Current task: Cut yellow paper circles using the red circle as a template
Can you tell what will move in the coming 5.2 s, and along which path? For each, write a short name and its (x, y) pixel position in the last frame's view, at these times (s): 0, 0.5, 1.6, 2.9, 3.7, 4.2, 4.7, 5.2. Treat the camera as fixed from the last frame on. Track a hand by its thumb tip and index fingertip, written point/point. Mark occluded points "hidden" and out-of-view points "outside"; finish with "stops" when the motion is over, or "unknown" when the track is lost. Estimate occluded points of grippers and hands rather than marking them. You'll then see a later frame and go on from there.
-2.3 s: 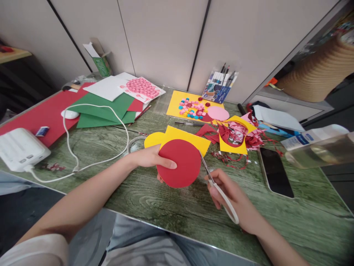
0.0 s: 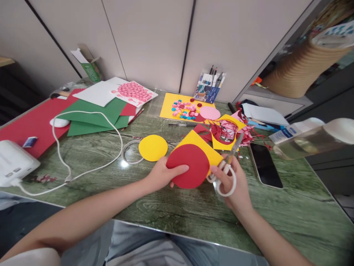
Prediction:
red paper circle: (188, 166) (177, 151) (179, 157) (177, 153) (178, 155) (179, 159) stops
yellow paper sheet: (199, 145) (188, 133) (189, 134) (188, 131) (188, 133) (192, 137) stops
white-handled scissors: (228, 163) (210, 178) (209, 179) stops
left hand: (189, 167)/(185, 171) (176, 151)/(178, 156) (180, 158)/(179, 160) (178, 156)/(176, 157) (176, 156)/(177, 153) (178, 161)/(180, 157) stops
right hand: (213, 166)/(222, 159) (204, 182)/(205, 172) (201, 179)/(199, 172) (201, 180)/(200, 174) (201, 181)/(200, 175) (201, 181)/(197, 178) (200, 182)/(201, 185) (200, 183)/(203, 188)

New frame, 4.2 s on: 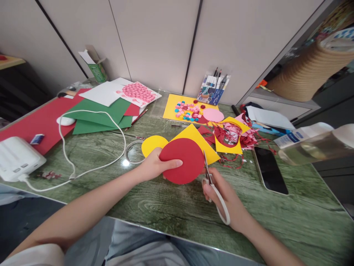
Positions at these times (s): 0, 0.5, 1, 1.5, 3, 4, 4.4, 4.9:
red paper circle: (182, 160) (182, 160) (181, 160) (179, 159) (178, 164) (177, 166) stops
yellow paper sheet: (195, 138) (196, 138) (196, 138) (195, 137) (195, 144) (195, 147) stops
left hand: (181, 163)/(183, 158) (180, 163)/(182, 159) (180, 163)/(182, 158) (178, 162)/(181, 155) (178, 166)/(180, 162) (177, 169)/(181, 163) (176, 169)/(179, 164) (175, 169)/(178, 165)
right hand: (203, 184)/(200, 180) (203, 185)/(204, 188) (202, 185)/(205, 190) (202, 186)/(205, 191) (200, 187)/(204, 195) (199, 188)/(202, 194) (199, 187)/(198, 194) (199, 189)/(201, 198)

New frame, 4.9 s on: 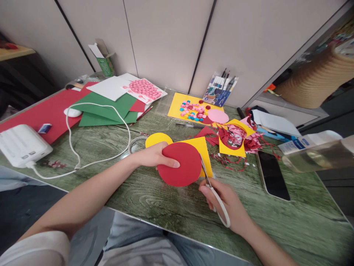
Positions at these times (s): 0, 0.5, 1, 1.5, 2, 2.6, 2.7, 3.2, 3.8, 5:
red paper circle: (179, 164) (178, 164) (181, 177) (184, 197) (195, 172) (184, 148) (183, 147) (183, 147) (188, 157) (187, 156)
yellow paper sheet: (200, 149) (199, 149) (206, 172) (204, 209) (205, 194) (207, 155) (206, 153) (207, 146) (214, 151) (214, 152)
white-handled scissors: (211, 187) (212, 187) (255, 177) (221, 183) (240, 172) (223, 183) (220, 183) (217, 181) (218, 184) (217, 184)
left hand: (179, 166)/(181, 163) (177, 166)/(180, 162) (178, 178)/(180, 177) (184, 198)/(174, 195) (195, 179)/(192, 178) (186, 152)/(184, 151) (186, 151)/(183, 151) (186, 152)/(183, 150) (191, 163)/(189, 164) (190, 162)/(187, 162)
right hand: (201, 187)/(203, 196) (202, 187)/(203, 196) (248, 188)/(241, 187) (202, 190)/(212, 185) (215, 176)/(228, 172) (216, 184)/(216, 167) (212, 183)/(212, 168) (211, 181)/(211, 174) (210, 180)/(216, 179) (205, 181)/(216, 182)

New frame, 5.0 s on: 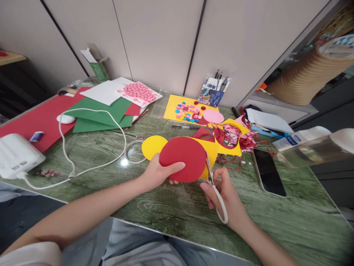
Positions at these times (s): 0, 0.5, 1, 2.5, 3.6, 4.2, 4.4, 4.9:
red paper circle: (183, 159) (182, 158) (183, 161) (179, 154) (193, 184) (195, 186) (195, 187) (195, 189)
yellow paper sheet: (209, 153) (209, 153) (211, 156) (200, 163) (202, 211) (204, 213) (204, 216) (207, 219)
white-handled scissors: (213, 185) (214, 184) (214, 184) (219, 186) (229, 176) stops
left hand: (186, 164)/(184, 165) (184, 163)/(181, 162) (185, 166)/(183, 161) (178, 158)/(179, 153) (192, 185)/(188, 187) (192, 191)/(188, 192) (191, 191)/(191, 190) (192, 198)/(203, 182)
right hand: (202, 182)/(213, 183) (203, 183)/(215, 181) (203, 183)/(214, 182) (220, 191)/(219, 188) (210, 186)/(219, 179) (213, 190)/(222, 180) stops

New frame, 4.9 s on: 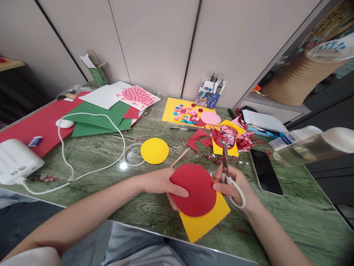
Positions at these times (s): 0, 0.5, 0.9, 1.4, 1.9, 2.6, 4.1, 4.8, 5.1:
red paper circle: (193, 190) (193, 191) (193, 190) (193, 188) (191, 182) (191, 181) (190, 181) (189, 174) (181, 157)
yellow paper sheet: (205, 219) (205, 217) (206, 217) (206, 213) (205, 205) (204, 203) (203, 201) (207, 189) (202, 164)
white-handled scissors: (227, 176) (228, 177) (228, 177) (227, 175) (225, 171) (224, 172) (223, 171) (230, 167) (231, 176)
left hand: (190, 199)/(201, 182) (190, 200)/(202, 183) (190, 198)/(204, 183) (191, 195)/(202, 178) (191, 190)/(200, 173) (190, 190)/(200, 172) (192, 189)/(200, 174) (189, 182)/(194, 167) (183, 162)/(184, 150)
right hand: (211, 187)/(218, 180) (211, 189)/(219, 181) (211, 189)/(219, 181) (211, 187)/(218, 179) (209, 183)/(216, 175) (208, 183)/(215, 175) (208, 181)/(213, 174) (216, 169)/(220, 167) (217, 177)/(218, 169)

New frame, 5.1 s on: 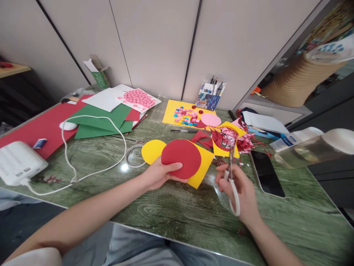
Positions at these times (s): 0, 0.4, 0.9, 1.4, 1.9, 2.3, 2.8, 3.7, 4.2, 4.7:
red paper circle: (181, 158) (177, 152) (182, 160) (181, 160) (182, 160) (181, 160) (180, 159) (183, 163) stops
yellow paper sheet: (202, 166) (198, 157) (206, 161) (206, 161) (205, 162) (204, 162) (204, 160) (205, 167) stops
white-handled scissors: (231, 177) (211, 182) (213, 181) (212, 181) (212, 181) (212, 181) (214, 180) (212, 180) (212, 181) hidden
left hand: (183, 164)/(184, 151) (179, 159)/(177, 144) (184, 168)/(186, 156) (184, 167)/(185, 155) (183, 167)/(184, 155) (183, 167)/(185, 156) (182, 166)/(185, 156) (183, 170)/(187, 159) stops
right hand: (217, 178)/(218, 171) (205, 183)/(210, 180) (207, 182)/(213, 180) (206, 181)/(214, 180) (205, 183)/(214, 183) (205, 182)/(213, 183) (206, 182)/(216, 182) stops

